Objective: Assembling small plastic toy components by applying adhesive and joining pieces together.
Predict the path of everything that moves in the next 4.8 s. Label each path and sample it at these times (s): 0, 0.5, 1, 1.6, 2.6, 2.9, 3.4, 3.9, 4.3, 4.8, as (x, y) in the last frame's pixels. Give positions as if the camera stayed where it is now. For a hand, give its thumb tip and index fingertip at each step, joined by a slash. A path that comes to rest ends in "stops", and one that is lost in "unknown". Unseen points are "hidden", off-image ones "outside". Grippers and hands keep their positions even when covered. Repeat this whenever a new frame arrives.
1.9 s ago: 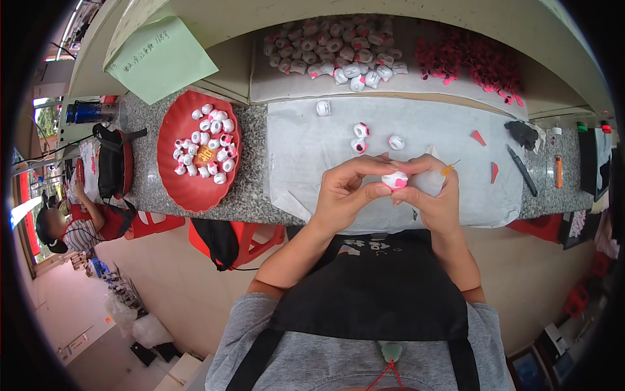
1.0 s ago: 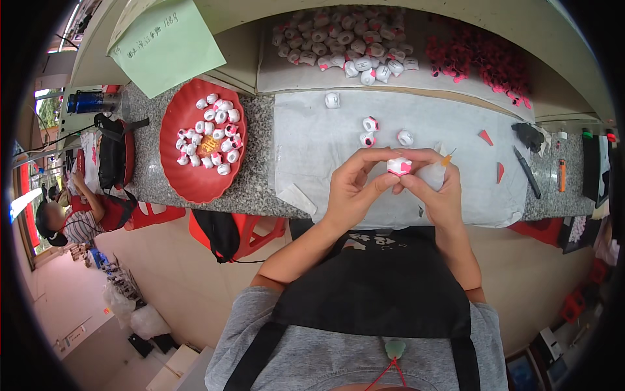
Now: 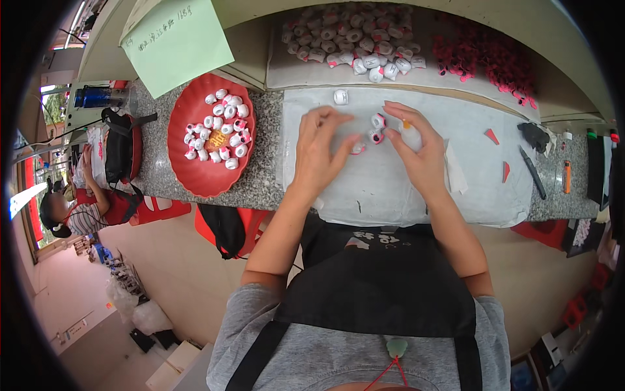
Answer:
translucent glue bottle with orange nozzle: (411, 136) (398, 159) (484, 169) (497, 159) (464, 212) (467, 213) (462, 212) (477, 189) (455, 76) (465, 147)
white toy cat head with pink bow: (379, 121) (366, 135) stops
white toy cat head with pink bow: (397, 142) (382, 149) (379, 156) stops
white toy cat head with pink bow: (418, 62) (418, 62) (416, 57) (395, 143) (404, 154) (405, 157) (407, 162) (389, 149) (353, 132) (387, 138)
left hand: (353, 139)/(353, 120) (370, 132)/(376, 107) (412, 66)/(422, 59) (385, 138)/(398, 130) (404, 172)/(404, 137) (403, 174)/(404, 139) (406, 180)/(411, 144) (393, 167)/(395, 135) (359, 146)/(350, 114) (387, 153)/(382, 119)
right hand: (395, 133)/(393, 109) (382, 155)/(383, 135) (473, 171)/(484, 151) (496, 170)/(502, 147) (437, 230)/(476, 203) (440, 226)/(478, 203) (435, 226)/(473, 203) (457, 190)/(484, 175) (458, 80)/(457, 64) (434, 146)/(437, 138)

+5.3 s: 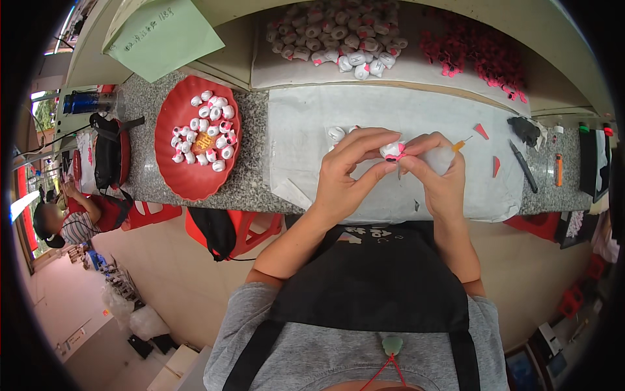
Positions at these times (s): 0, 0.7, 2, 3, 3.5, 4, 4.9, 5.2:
translucent glue bottle with orange nozzle: (439, 158) (426, 172) (442, 154) (455, 213) (457, 214) (453, 215) (476, 99) (448, 94)
white toy cat head with pink bow: (393, 151) (395, 174) (387, 148) stops
white toy cat head with pink bow: hidden hidden (351, 60) (390, 153) (391, 155) (393, 157) (354, 130) (344, 131)
small pink plastic toy sunglasses: (394, 157) (400, 177) hidden hidden hidden hidden hidden hidden
left hand: (389, 164)/(392, 135) (388, 185)/(396, 164) (352, 74)/(356, 57) (387, 169)/(384, 133) (387, 170)/(384, 135) (390, 172)/(391, 141) (352, 145)/(345, 117) (345, 144)/(336, 117)
right hand: (403, 162)/(411, 153) (394, 188)/(398, 163) (429, 168)/(434, 134) (423, 228)/(468, 203) (426, 225)/(470, 207) (422, 227)/(466, 207) (459, 103)/(466, 88) (451, 96)/(450, 81)

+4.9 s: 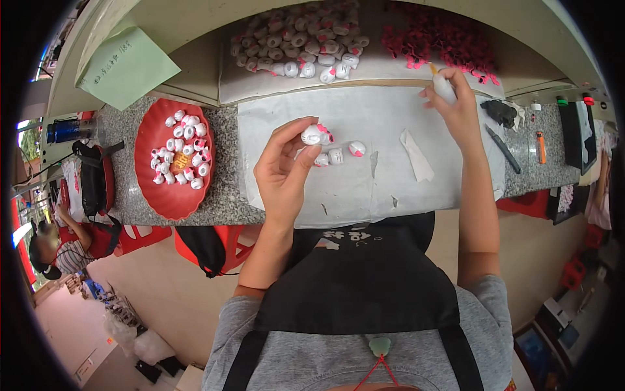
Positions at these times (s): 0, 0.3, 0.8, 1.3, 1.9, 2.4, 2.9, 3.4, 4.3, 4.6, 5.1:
translucent glue bottle with orange nozzle: (443, 87) (417, 87) (423, 148) (405, 159) (401, 171) (402, 167) (397, 160) (442, 165) (422, 208) stops
white toy cat head with pink bow: (315, 135) (306, 137) (353, 140) (357, 152) (364, 170) (365, 164) (372, 122) stops
white toy cat head with pink bow: (328, 74) (328, 74) (328, 74) (328, 74) (328, 74) (328, 74) (330, 76) (340, 143) (350, 153) (354, 156) (357, 160)
small pink plastic toy sunglasses: hidden (414, 67) (375, 154) (362, 160) (371, 173) (373, 167) hidden hidden hidden hidden hidden
left hand: (319, 149)/(309, 123) (312, 149)/(300, 124) (352, 155)/(346, 125) (355, 166)/(354, 141) (357, 180)/(361, 159) (360, 172)/(362, 152) (328, 85)/(332, 71) (344, 157)/(337, 124) (353, 169)/(345, 134) (356, 172)/(349, 137) (360, 176)/(356, 145)
right hand: (427, 94)/(432, 78) (420, 88)/(417, 73) (388, 152)/(394, 146) (371, 161)/(379, 146) (365, 182)/(367, 158) (369, 174)/(371, 152) (381, 166)/(384, 129) (430, 179)/(453, 157) (393, 225)/(436, 199) (388, 225)/(434, 201) (388, 229)/(432, 201)

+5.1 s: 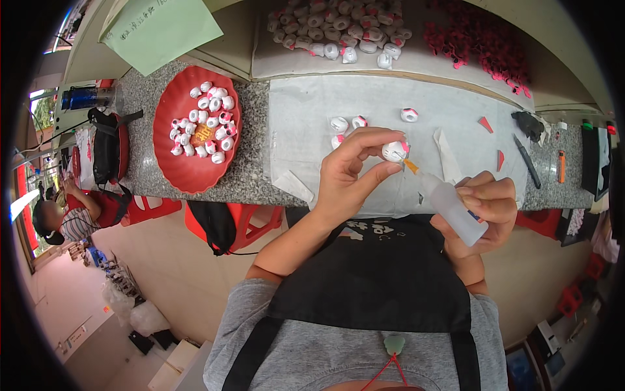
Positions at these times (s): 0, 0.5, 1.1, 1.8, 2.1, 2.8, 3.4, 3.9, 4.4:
translucent glue bottle with orange nozzle: (454, 209) (454, 198) (463, 72) (470, 151) (452, 162) (439, 166) (433, 177) (426, 133) (458, 158)
white toy cat head with pink bow: (409, 114) (409, 114) (409, 114) (409, 114) (409, 114) (409, 114) (409, 114) (407, 117) (395, 129)
white toy cat head with pink bow: (395, 151) (395, 146) (353, 120) (379, 125) (397, 138) (403, 161) (399, 172) (328, 132) (327, 132)
small pink plastic toy sunglasses: hidden hidden hidden (427, 133) (400, 156) (404, 165) (403, 176) hidden hidden
left hand: (395, 168)/(395, 135) (391, 162)/(392, 132) (349, 135)/(336, 104) (380, 141)/(374, 109) (390, 153)/(393, 126) (391, 173)/(398, 149) (389, 179)/(396, 161) (329, 131)/(330, 110) (347, 63)/(350, 53)
right hand: (422, 226)/(469, 202) (429, 208)/(470, 189) (460, 74)/(467, 66) (437, 141)/(441, 134) (412, 159)/(419, 154) (402, 173)/(409, 151) (400, 179)/(399, 157) (414, 134)/(417, 110) (448, 166)/(456, 137)

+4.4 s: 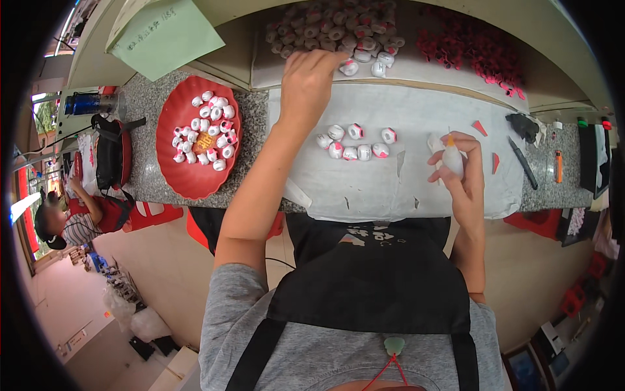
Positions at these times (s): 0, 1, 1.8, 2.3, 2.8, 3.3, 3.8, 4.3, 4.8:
translucent glue bottle with orange nozzle: (452, 162) (466, 205) (456, 213) (452, 217) (450, 215) (454, 203) (467, 68) (460, 60) (451, 153)
white toy cat head with pink bow: (349, 67) (387, 146) (388, 149) (388, 151) (389, 156) (388, 151) (336, 129) (345, 126) (391, 139)
left hand: (343, 72)/(346, 62) (386, 163)/(379, 122) unknown
right hand: (442, 170)/(449, 142) (441, 220)/(482, 194) (421, 223)/(468, 206) (419, 227)/(461, 208) (418, 224)/(461, 206) (429, 211)/(469, 192) (456, 70)/(465, 64) (453, 66)/(463, 55) (420, 154)/(424, 149)

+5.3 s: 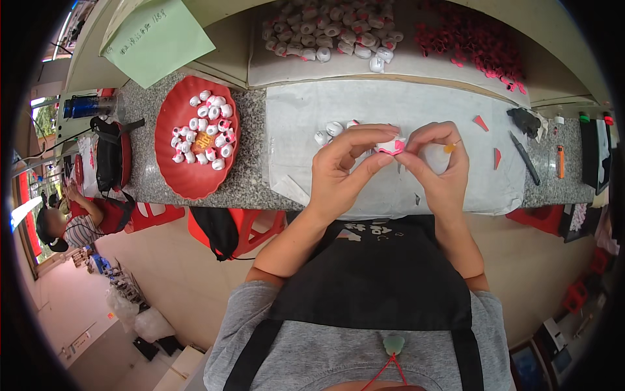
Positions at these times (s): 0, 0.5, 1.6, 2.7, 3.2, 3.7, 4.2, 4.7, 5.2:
translucent glue bottle with orange nozzle: (436, 157) (435, 167) (412, 158) (479, 181) (458, 214) (459, 214) (456, 215) (451, 217) (470, 94)
white toy cat head with pink bow: (391, 146) (399, 162) (331, 138) hidden (323, 140) (323, 140) (323, 140) (323, 140) hidden
white toy cat head with pink bow: (377, 65) (377, 65) (377, 65) (380, 134) (388, 150) (391, 152) (393, 154) (391, 154) (350, 125)
small pink plastic toy sunglasses: (392, 152) (403, 167) hidden hidden hidden hidden hidden hidden hidden
left hand: (390, 161)/(390, 137) (390, 174)/(395, 152) (342, 148)/(340, 130) (378, 153)/(373, 117) (388, 169)/(382, 132) unknown
right hand: (400, 157)/(412, 142) (398, 177)/(405, 152) (385, 165)/(384, 133) (460, 199)/(498, 168) (419, 229)/(470, 205) (424, 227)/(472, 206) (418, 228)/(466, 207) (421, 229)/(467, 206) (459, 98)/(467, 85)

